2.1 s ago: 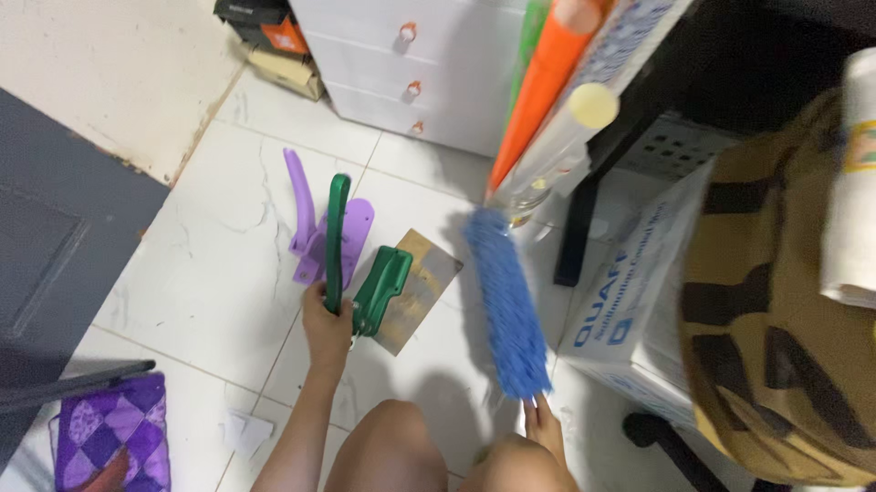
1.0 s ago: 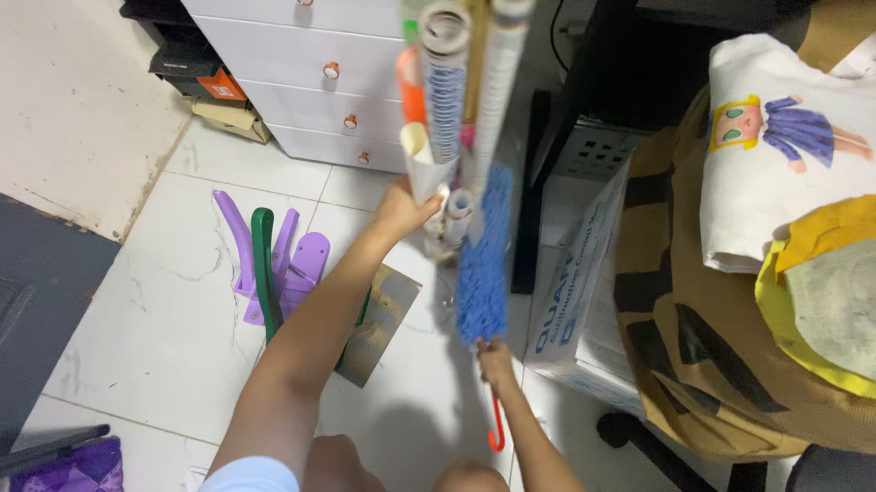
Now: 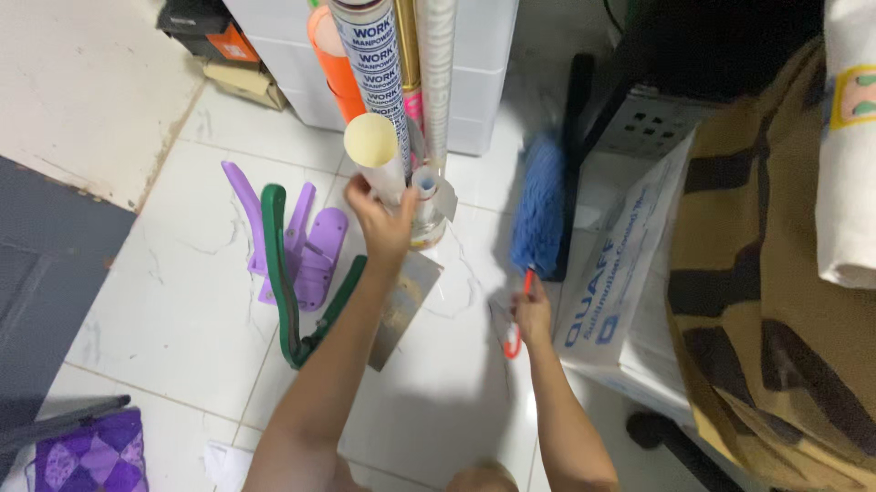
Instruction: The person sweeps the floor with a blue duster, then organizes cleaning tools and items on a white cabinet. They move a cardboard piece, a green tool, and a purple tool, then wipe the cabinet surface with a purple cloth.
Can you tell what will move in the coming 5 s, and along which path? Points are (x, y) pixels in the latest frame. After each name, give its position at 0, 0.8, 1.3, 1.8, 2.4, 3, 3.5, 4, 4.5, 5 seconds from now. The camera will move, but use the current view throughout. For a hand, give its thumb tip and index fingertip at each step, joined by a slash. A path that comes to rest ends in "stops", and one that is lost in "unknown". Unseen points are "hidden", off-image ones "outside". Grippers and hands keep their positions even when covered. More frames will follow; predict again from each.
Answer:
blue duster with red handle: (539, 219) (545, 177) (521, 150) (577, 117) (559, 247) (551, 261) (517, 277) (509, 138) (507, 173) (494, 192)
bundle of wrapping paper and vinyl rolls: (393, 109) (398, 105) (394, 119) (397, 118) (405, 123) (413, 120) (427, 104) (398, 62) (414, 75) (402, 98)
left hand: (419, 194)/(368, 172) (410, 215)/(389, 208) (413, 218)/(391, 209) (411, 217)/(390, 207) (416, 222)/(395, 209) (415, 223)/(394, 208) (418, 214)/(380, 193) (395, 121)/(353, 94) (382, 111)/(365, 83) (377, 118)/(353, 96)
right hand: (519, 292)/(532, 270) (541, 251)/(539, 240) (525, 213)/(529, 203) (560, 178)/(559, 170) (531, 355)/(538, 330) (531, 355)/(535, 325) (522, 361)/(521, 334) (544, 318)/(551, 278) (553, 334)/(553, 297) (528, 348)/(524, 314)

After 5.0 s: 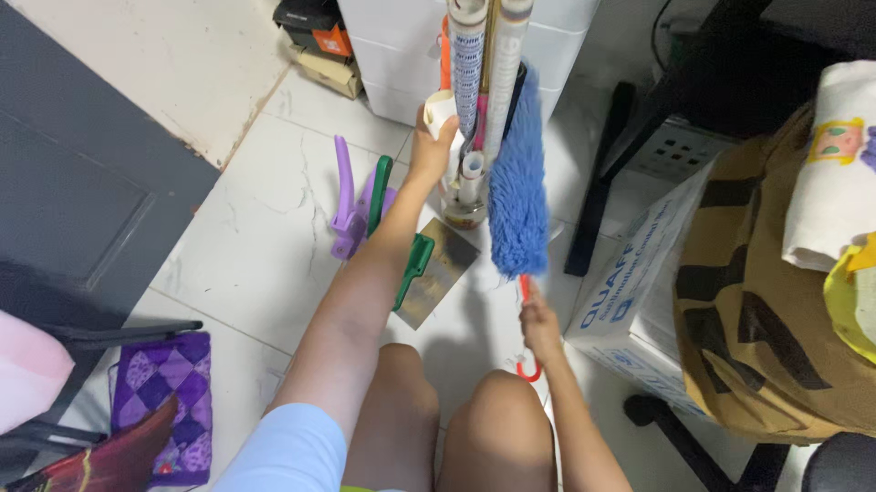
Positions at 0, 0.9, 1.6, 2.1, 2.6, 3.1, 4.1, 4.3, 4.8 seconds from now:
blue duster with red handle: (520, 191) (477, 251) (475, 281) (487, 279) (514, 288) (487, 316) (492, 304) stops
bundle of wrapping paper and vinyl rolls: (474, 109) (478, 87) (501, 93) (491, 97) (509, 126) (510, 120) (560, 138) (615, 122) (628, 86)
left hand: (456, 119)/(439, 102) (494, 135)/(444, 123) (520, 167)/(492, 128) (510, 152)/(490, 131) (483, 183)/(464, 156) (485, 184)/(454, 171) (492, 221)/(485, 205) (523, 216)/(512, 191) (514, 242)/(508, 223)
right hand: (529, 314)/(529, 289) (540, 343)/(533, 318) (528, 350)/(520, 328) (543, 352)/(534, 329) (547, 366)/(537, 343) (548, 388)/(539, 361) (513, 224)/(529, 215) (545, 211)/(561, 204) (571, 170)/(587, 170)

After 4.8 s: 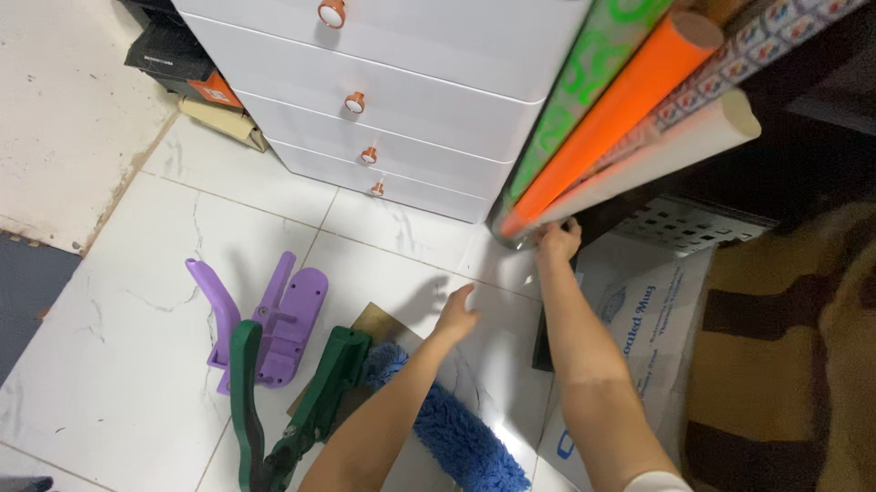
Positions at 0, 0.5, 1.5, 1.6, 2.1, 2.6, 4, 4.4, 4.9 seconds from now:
blue duster with red handle: (446, 426) (446, 426) (446, 426) (446, 426) (446, 426) (456, 412) (442, 468) (411, 390) (410, 401)
bundle of wrapping paper and vinyl rolls: (623, 116) (636, 50) (589, 14) (584, 11) (362, 296) stops
green lever punch tool: (294, 417) (294, 417) (294, 417) (294, 417) (294, 417) (294, 417) (285, 379) (273, 400) (261, 423)
left hand: (477, 311)/(470, 284) (442, 333)/(428, 305) (441, 351)/(430, 311) (441, 351)/(430, 311) (446, 328)/(434, 302) (313, 481)/(306, 447) (281, 424)/(285, 415) (268, 452)/(272, 450) (263, 478)/(266, 480)
right hand: (548, 216)/(568, 213) (557, 191)/(546, 184) (570, 124)/(570, 112) (566, 125)/(566, 110) (497, 283)/(495, 287) (507, 473)/(519, 449) outside (490, 449)/(496, 433) (483, 466)/(486, 443)

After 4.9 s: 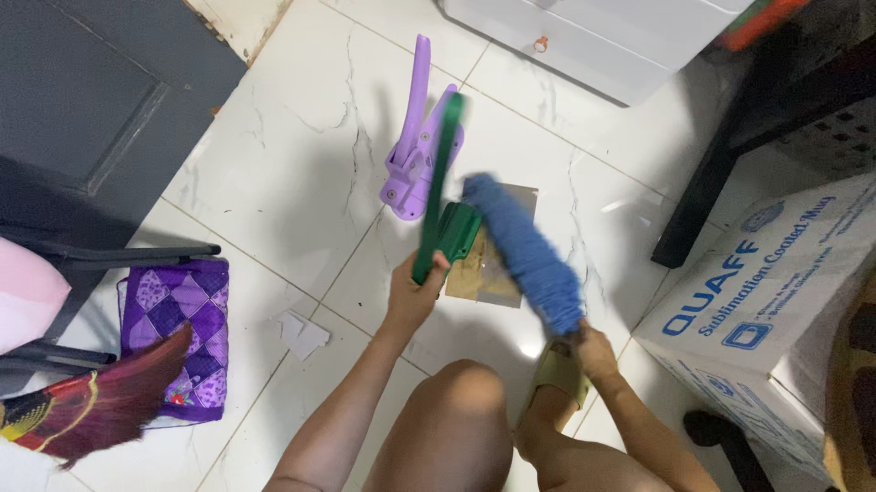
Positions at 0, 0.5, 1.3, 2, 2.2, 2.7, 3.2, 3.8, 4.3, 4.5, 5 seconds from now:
blue duster with red handle: (528, 260) (563, 262) (557, 263) (591, 250) (580, 248) (578, 239) (575, 259) (528, 272) (561, 274) (648, 256) (524, 305)
green lever punch tool: (445, 221) (411, 237) (370, 284) (377, 297) (380, 293) (372, 307) stops
brown cardboard piece: (490, 249) (490, 249) (506, 240) (528, 240) (528, 240) (528, 240) (525, 247) (502, 251) (483, 251) (500, 232) (505, 210)
left hand: (439, 263)/(442, 265) (402, 255)/(403, 254) (356, 311)/(360, 311) (367, 331)/(372, 331) (373, 332)/(377, 332) (428, 345)/(419, 331) (493, 275)/(482, 284) (457, 259)/(452, 252) (437, 256)/(433, 248) (433, 269)/(428, 262) (425, 269)/(417, 262)
right hand: (570, 332)/(575, 317) (587, 344)/(595, 331) (588, 343)/(598, 333) (593, 343)/(600, 335) (602, 332)/(611, 324) (600, 328)/(608, 319) (587, 342)/(602, 335) (567, 363)/(570, 352) (562, 362)/(568, 347) (608, 335)/(618, 331) (557, 361)/(555, 332)

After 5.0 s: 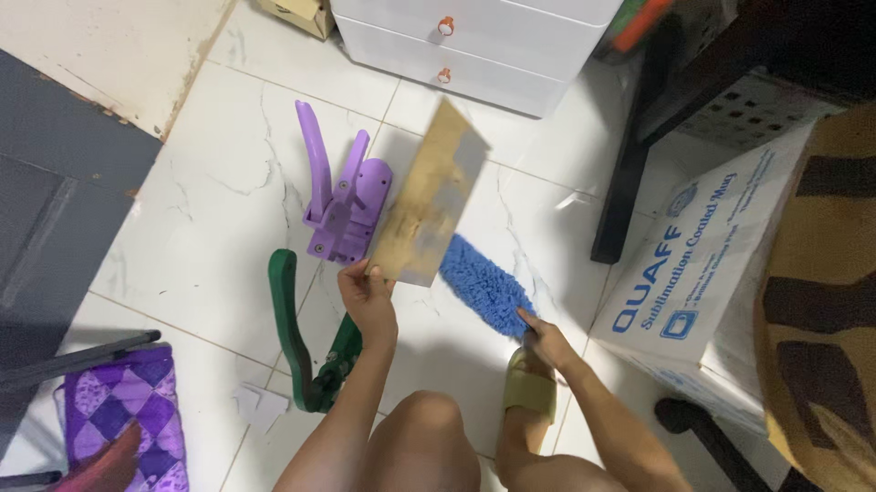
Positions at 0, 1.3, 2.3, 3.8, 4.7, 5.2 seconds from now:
blue duster with red handle: (479, 280) (559, 158) (472, 274) stops
green lever punch tool: (312, 348) (312, 348) (312, 348) (312, 348) (327, 300) (494, 187)
brown cardboard piece: (431, 194) (440, 178) (553, 165) (575, 80) stops
left hand: (376, 270)/(367, 265) (388, 247)/(379, 240) (499, 235)/(486, 224) (297, 399)/(282, 387) (348, 346)/(335, 334) (488, 242)/(472, 223)
right hand: (528, 326)/(519, 299) (550, 233)/(554, 225) (558, 210)/(557, 211) (448, 250)/(436, 244) (338, 297)/(353, 306) (453, 208)/(458, 209)

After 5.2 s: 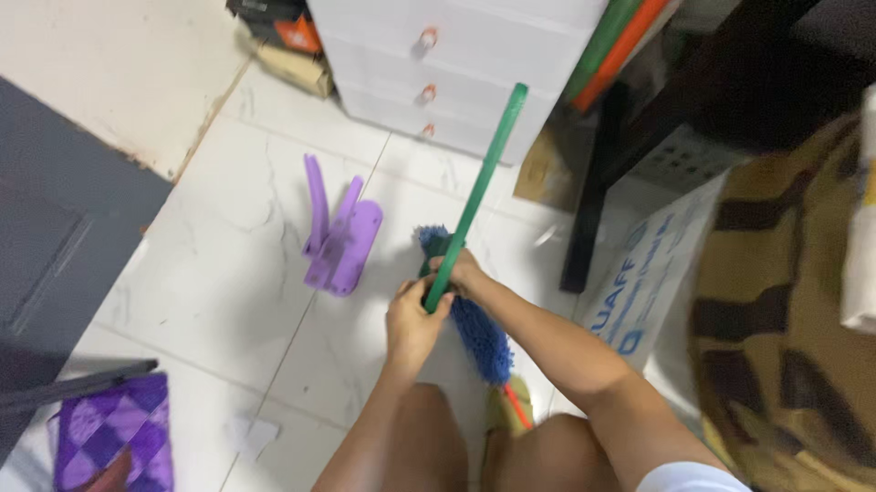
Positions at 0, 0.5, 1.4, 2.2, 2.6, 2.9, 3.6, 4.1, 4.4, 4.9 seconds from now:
green lever punch tool: (452, 246) (599, 165) (582, 123) (589, 121) (588, 131) (581, 101) (566, 109) (564, 133) stops
purple lever punch tool: (339, 239) (339, 239) (339, 239) (339, 239) (339, 239) (339, 239) (341, 213) (356, 221) (439, 176) (536, 152)
left hand: (452, 295)/(439, 278) (587, 227)/(580, 214) (582, 181)/(575, 169) (588, 181)/(585, 165) (583, 202)/(569, 169) (530, 164)/(528, 142) (336, 240)/(314, 228) (352, 235)/(337, 220) (439, 186)/(424, 171) (527, 179)/(508, 159)
right hand: (432, 265)/(437, 267) (548, 200)/(554, 201) (555, 175)/(570, 174) (563, 166)/(579, 165) (590, 145)/(585, 159) (593, 121)/(593, 125) (606, 93)/(615, 92) (437, 261)/(447, 246) (442, 252)/(470, 219) (477, 211)/(490, 201)

